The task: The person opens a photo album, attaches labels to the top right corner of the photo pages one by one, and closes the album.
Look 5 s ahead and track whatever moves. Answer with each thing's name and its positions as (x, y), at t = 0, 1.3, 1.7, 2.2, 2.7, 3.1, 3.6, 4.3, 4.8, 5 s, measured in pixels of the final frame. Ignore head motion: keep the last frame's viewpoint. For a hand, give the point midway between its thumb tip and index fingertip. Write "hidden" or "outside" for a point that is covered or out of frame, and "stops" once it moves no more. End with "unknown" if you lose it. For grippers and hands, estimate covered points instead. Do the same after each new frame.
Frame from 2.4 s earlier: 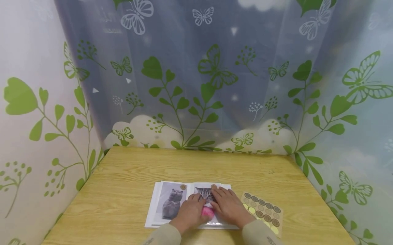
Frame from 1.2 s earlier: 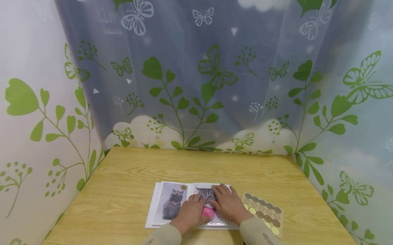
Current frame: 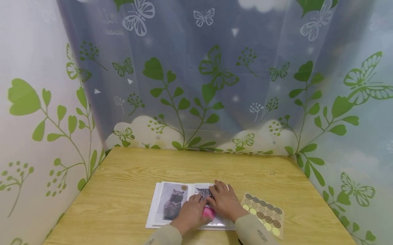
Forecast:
left hand: (209, 204) (208, 204) (208, 204) (209, 204) (208, 205) (209, 204) (209, 204) (212, 209) stops
right hand: (208, 188) (215, 191) (214, 189) (211, 187) (210, 189) (214, 190) (220, 194) (223, 202) stops

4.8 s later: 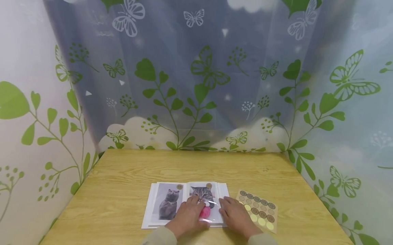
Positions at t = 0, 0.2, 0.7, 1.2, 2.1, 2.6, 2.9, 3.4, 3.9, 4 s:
left hand: (207, 210) (206, 210) (205, 208) (206, 210) (203, 206) (201, 203) (197, 202) (191, 200) (175, 196) (172, 197)

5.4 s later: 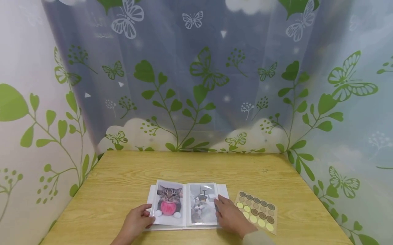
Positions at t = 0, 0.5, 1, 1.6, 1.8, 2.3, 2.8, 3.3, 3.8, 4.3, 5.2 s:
left hand: (155, 208) (154, 210) (153, 211) (154, 207) (159, 203) (178, 195) (195, 190) (219, 192) (230, 194) (234, 198) (234, 208)
right hand: (214, 202) (214, 202) (214, 202) (216, 201) (218, 199) (226, 197) (244, 200) (265, 201) (272, 207) (271, 210) (271, 213)

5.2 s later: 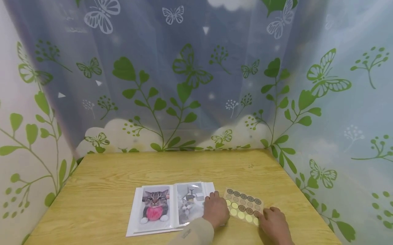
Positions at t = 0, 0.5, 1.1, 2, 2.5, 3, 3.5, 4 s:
sheet of round stickers: (243, 206) (245, 204) (244, 200) (239, 191) (234, 191) (235, 192) (233, 187) (231, 186)
round brown sticker: (242, 208) (245, 206) (247, 202) (243, 193) (234, 193) (235, 195) (233, 188) (231, 186)
left hand: (222, 206) (226, 201) (230, 192) (226, 188) (218, 187) (220, 198) (219, 187) (220, 183)
right hand: (257, 208) (257, 207) (255, 205) (250, 193) (249, 193) (251, 193) (248, 193) (244, 194)

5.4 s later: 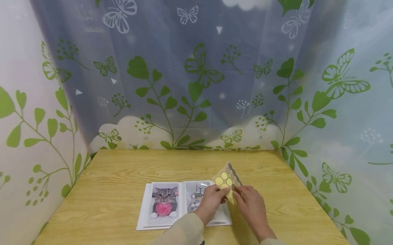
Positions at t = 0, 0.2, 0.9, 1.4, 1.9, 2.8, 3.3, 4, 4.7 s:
sheet of round stickers: (229, 183) (229, 184) (226, 185) (226, 187) (227, 188) (227, 192) (230, 191) (231, 199) (236, 203)
round brown sticker: (233, 188) hidden hidden hidden hidden (233, 194) (237, 193) (246, 190) (244, 193)
right hand: (232, 186) (231, 187) (230, 188) (229, 189) (230, 189) (232, 190) (235, 189) (245, 187) (244, 189)

